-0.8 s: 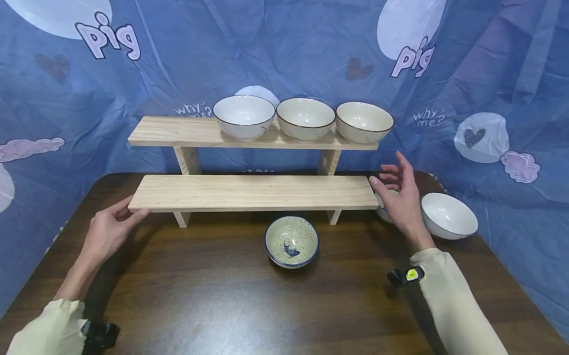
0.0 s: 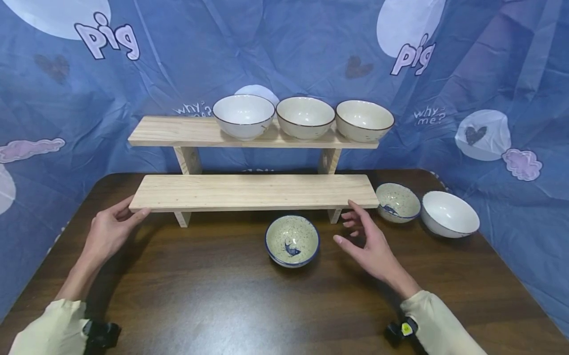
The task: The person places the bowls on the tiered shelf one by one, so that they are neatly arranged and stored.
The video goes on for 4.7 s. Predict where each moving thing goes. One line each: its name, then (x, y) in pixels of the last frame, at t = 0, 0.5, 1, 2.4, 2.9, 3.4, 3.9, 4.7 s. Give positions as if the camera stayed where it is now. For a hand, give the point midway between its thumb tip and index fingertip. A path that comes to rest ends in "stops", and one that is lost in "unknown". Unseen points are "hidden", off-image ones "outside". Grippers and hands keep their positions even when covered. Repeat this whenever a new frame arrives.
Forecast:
green speckled bowl with blue fish: (292, 242) (292, 242) (292, 242) (290, 240) (285, 228) (269, 205) (250, 190) (245, 183)
right hand: (337, 216) (316, 232) (300, 238) (297, 237) (292, 226) (278, 205) (261, 190) (254, 181)

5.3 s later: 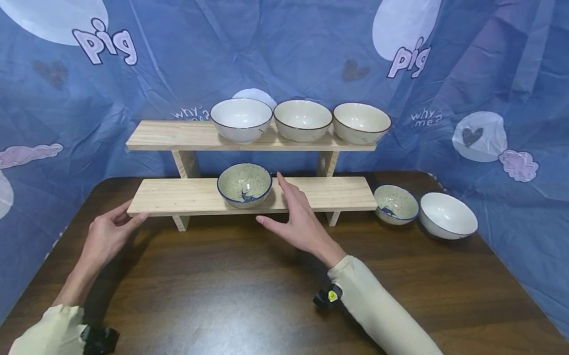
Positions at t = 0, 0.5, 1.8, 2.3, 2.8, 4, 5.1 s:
green speckled bowl with blue fish: (396, 205) (396, 205) (396, 205) (396, 205) (395, 204) (397, 215) (393, 227)
right hand: (268, 193) (310, 206) (396, 220) (397, 210) (395, 206) (398, 215) (395, 232)

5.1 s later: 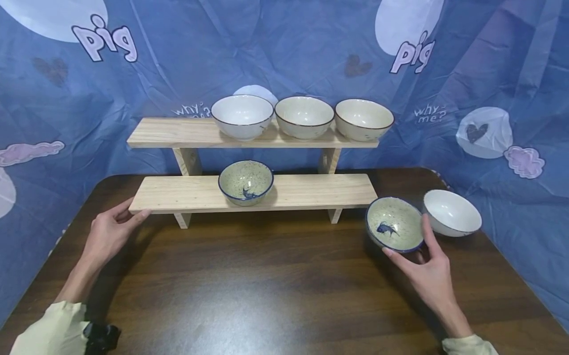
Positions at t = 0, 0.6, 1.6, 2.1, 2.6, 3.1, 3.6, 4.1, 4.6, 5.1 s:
green speckled bowl with blue fish: (396, 225) (367, 211) (322, 190) (309, 182) (304, 178) stops
right hand: (397, 229) (370, 214) (327, 192) (315, 183) (310, 179) (309, 178) (327, 186) (356, 202) (393, 215) (422, 230)

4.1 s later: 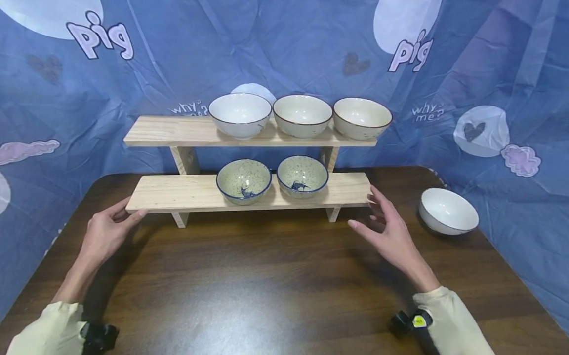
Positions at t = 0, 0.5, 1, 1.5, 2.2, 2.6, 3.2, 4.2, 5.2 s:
white bowl with dark rim: (448, 211) (448, 211) (448, 211) (448, 211) (448, 211) (447, 211) (448, 211) (435, 211) (394, 201)
right hand: (355, 201) (391, 213) (419, 228) (441, 231) (447, 218) (447, 215) (446, 215) (436, 218) (397, 209)

